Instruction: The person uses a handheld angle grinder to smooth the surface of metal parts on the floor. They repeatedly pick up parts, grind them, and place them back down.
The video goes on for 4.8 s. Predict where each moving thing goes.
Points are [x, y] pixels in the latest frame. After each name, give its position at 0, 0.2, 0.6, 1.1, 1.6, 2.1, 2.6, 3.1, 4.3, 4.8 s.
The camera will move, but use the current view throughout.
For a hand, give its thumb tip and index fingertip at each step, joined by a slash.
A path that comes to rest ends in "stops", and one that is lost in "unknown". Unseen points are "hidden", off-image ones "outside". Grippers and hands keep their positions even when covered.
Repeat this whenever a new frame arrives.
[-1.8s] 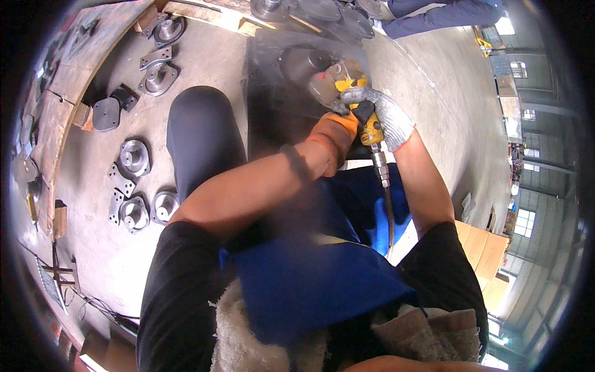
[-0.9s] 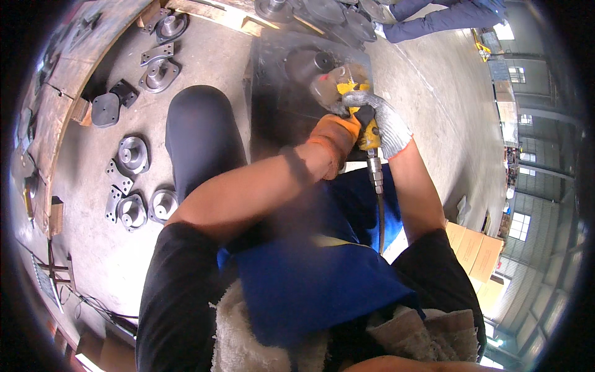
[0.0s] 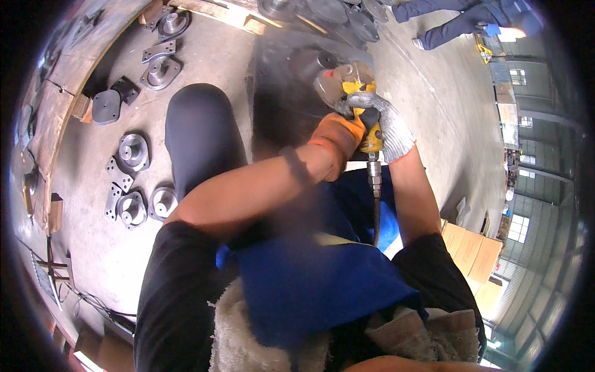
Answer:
yellow pneumatic angle grinder: [359, 100] [359, 101] [359, 102] [359, 101] [373, 100] [361, 95] [363, 93] [378, 99] [365, 118] [356, 108]
left hand: [369, 136]/[356, 124] [357, 140]/[358, 123] [375, 138]/[357, 128] [377, 143]/[361, 128] [365, 138]/[364, 122] [336, 132]/[340, 112] [330, 134]/[336, 116] [350, 140]/[354, 120] [342, 157]/[354, 139] [343, 138]/[348, 121]
right hand: [361, 100]/[352, 99] [361, 101]/[352, 101] [358, 104]/[350, 107] [360, 99]/[351, 102] [373, 99]/[364, 96] [375, 91]/[359, 90] [379, 89]/[359, 88] [388, 96]/[371, 94] [364, 113]/[354, 112] [359, 103]/[348, 105]

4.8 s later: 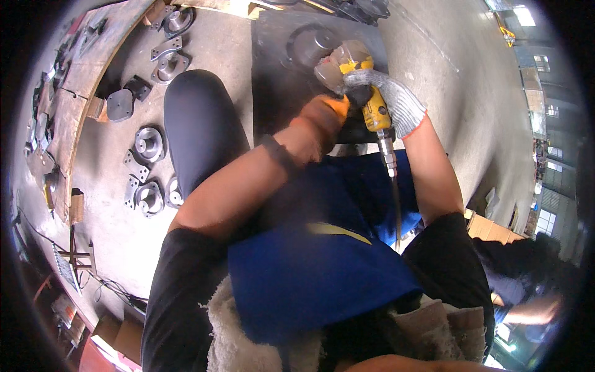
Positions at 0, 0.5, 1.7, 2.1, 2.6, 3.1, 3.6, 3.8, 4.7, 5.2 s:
yellow pneumatic angle grinder: [361, 82] [391, 80] [369, 74] [369, 75] [392, 78] [414, 114] [396, 111] [378, 103] [440, 115] [462, 124]
metal part with hub and flange: [308, 51] [308, 51] [308, 51] [308, 51] [308, 51] [308, 51] [308, 51] [308, 51] [308, 51] [331, 42]
left hand: [352, 117]/[356, 97] [371, 127]/[373, 117] [362, 122]/[361, 111] [383, 114]/[366, 111] [391, 110]/[385, 97] [328, 103]/[327, 93] [366, 158]/[370, 150] [367, 150]/[371, 141] [325, 118]/[312, 110] [330, 68]/[323, 55]
right hand: [359, 74]/[350, 79] [396, 72]/[384, 76] [365, 64]/[360, 69] [366, 67]/[360, 71] [391, 74]/[380, 70] [420, 109]/[402, 102] [397, 101]/[383, 102] [380, 98]/[369, 94] [447, 104]/[432, 97] [468, 111]/[449, 102]

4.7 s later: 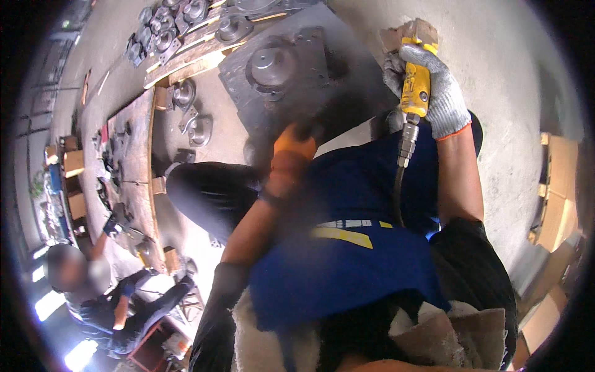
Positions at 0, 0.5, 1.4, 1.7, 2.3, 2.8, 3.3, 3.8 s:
yellow pneumatic angle grinder: [416, 67] [434, 69] [387, 51] [360, 53] [344, 68] [338, 77] [347, 74] [344, 73]
metal part with hub and flange: [277, 65] [280, 60] [230, 57] [209, 67] [174, 142] [203, 224] [229, 232] [234, 230]
left hand: [319, 128]/[309, 124] [296, 83]/[286, 74] [229, 62]/[231, 50] [192, 79]/[196, 70] [169, 144]/[170, 136] [196, 227]/[195, 222] [244, 245]/[239, 240] [226, 221]/[228, 223]
right hand: [413, 50]/[400, 50] [425, 49]/[403, 51] [375, 37]/[370, 43] [344, 42]/[342, 45] [326, 60]/[330, 58] [325, 70]/[328, 72] [334, 67]/[337, 69] [334, 73]/[337, 74]

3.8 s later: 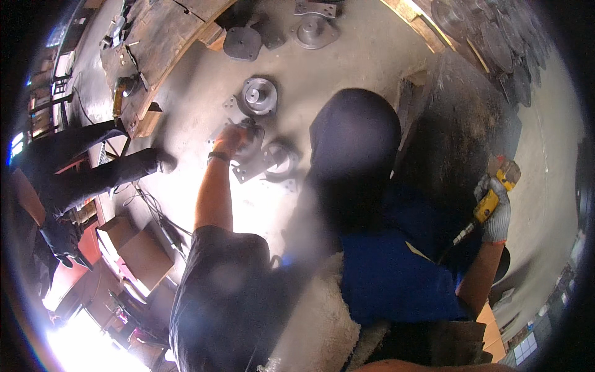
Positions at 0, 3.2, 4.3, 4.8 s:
yellow pneumatic angle grinder: [496, 189] [511, 189] [520, 218] [507, 198]
metal part with hub and flange: [249, 149] hidden hidden [294, 64]
metal part with hub and flange: hidden [459, 59] [467, 105] [467, 105]
left hand: [249, 134]/[247, 136] [456, 44]/[469, 50] [485, 248]/[509, 231] [485, 217]/[504, 220]
right hand: [494, 182]/[490, 179] [510, 181]/[504, 176] [521, 210]/[514, 202] [511, 198]/[501, 191]

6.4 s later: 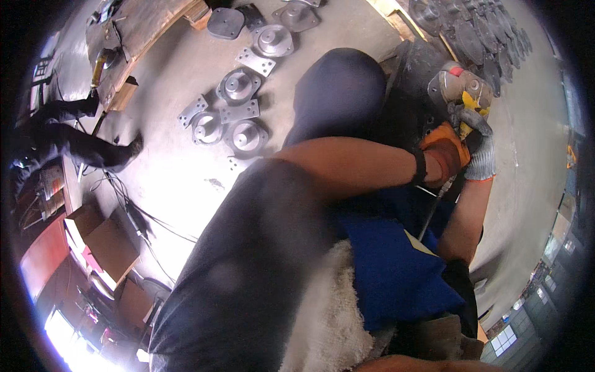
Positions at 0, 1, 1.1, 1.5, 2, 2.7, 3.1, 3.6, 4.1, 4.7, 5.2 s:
yellow pneumatic angle grinder: [468, 107] [434, 126] [432, 127] [450, 133] [463, 135] [469, 111] [435, 115] [466, 114] [466, 123] [436, 111] [489, 167]
left hand: [460, 158]/[461, 143] [418, 167]/[421, 153] [418, 171]/[421, 158] [422, 169]/[421, 157] [441, 164]/[435, 155] [444, 130]/[443, 129] [411, 154]/[415, 145] [433, 139]/[431, 134] [436, 145]/[434, 139] [417, 158]/[424, 143] [440, 135]/[443, 130]
right hand: [466, 113]/[460, 105] [426, 137]/[426, 126] [429, 137]/[426, 128] [449, 139]/[444, 134] [465, 138]/[457, 136] [474, 116]/[467, 112] [439, 132]/[435, 137] [470, 118]/[464, 112] [469, 126]/[462, 122] [437, 124]/[431, 125] [492, 161]/[487, 154]

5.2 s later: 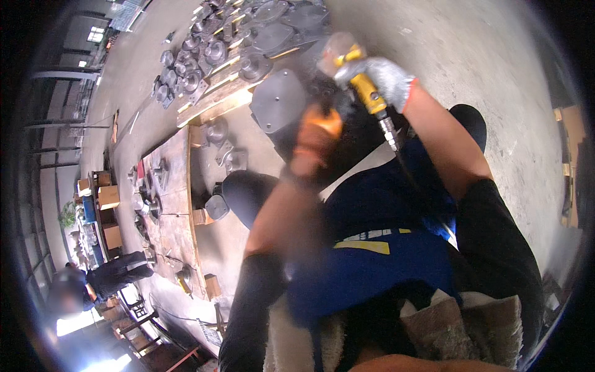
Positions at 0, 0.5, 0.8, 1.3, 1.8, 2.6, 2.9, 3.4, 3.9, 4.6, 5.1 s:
yellow pneumatic angle grinder: [355, 73] [406, 46] [400, 44] [389, 68] [375, 83] [355, 124] [326, 126] [320, 124] [351, 112] [392, 98] [379, 102]
metal part with hub and flange: [279, 100] [280, 105] [288, 86] [296, 119] [299, 123] [299, 123] [299, 123] [299, 123] [299, 123] [296, 117] [293, 107]
left hand: [327, 117]/[327, 109] [270, 110]/[268, 92] [272, 75]/[271, 70] [300, 158]/[301, 144] [356, 181]/[353, 175] [376, 156]/[371, 133] [354, 148]/[350, 129] [327, 139]/[318, 128] [358, 149]/[347, 136] [292, 125]/[280, 104] [350, 150]/[349, 143]
right hand: [343, 72]/[342, 73] [395, 20]/[385, 26] [388, 17]/[380, 23] [377, 46]/[366, 50] [360, 79]/[357, 84] [348, 132]/[347, 134] [313, 133]/[318, 133] [311, 132]/[317, 135] [342, 111]/[345, 117] [382, 97]/[384, 108] [367, 102]/[370, 111]

